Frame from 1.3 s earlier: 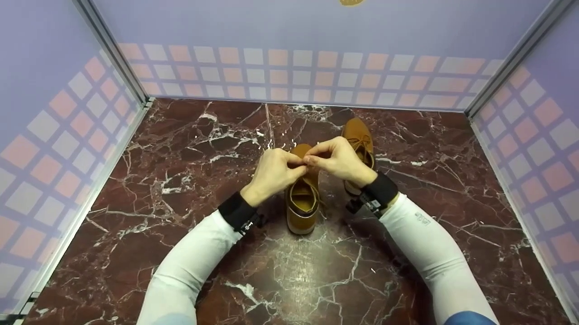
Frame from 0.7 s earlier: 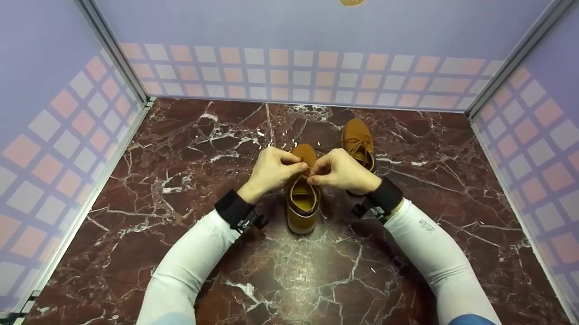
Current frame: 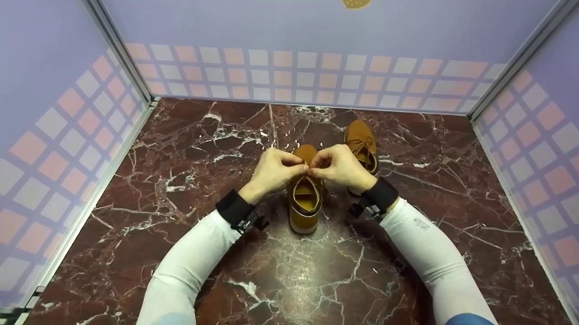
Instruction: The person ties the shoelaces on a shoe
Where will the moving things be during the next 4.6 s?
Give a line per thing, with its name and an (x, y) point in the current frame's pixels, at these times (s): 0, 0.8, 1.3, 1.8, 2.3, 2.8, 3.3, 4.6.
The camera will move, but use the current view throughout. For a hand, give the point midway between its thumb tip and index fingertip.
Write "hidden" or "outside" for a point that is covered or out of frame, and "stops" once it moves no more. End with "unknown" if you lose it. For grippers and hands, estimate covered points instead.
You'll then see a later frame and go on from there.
right hand: (306, 167) (306, 168) (306, 165) (308, 160) (305, 159) (304, 158) (315, 151) unknown

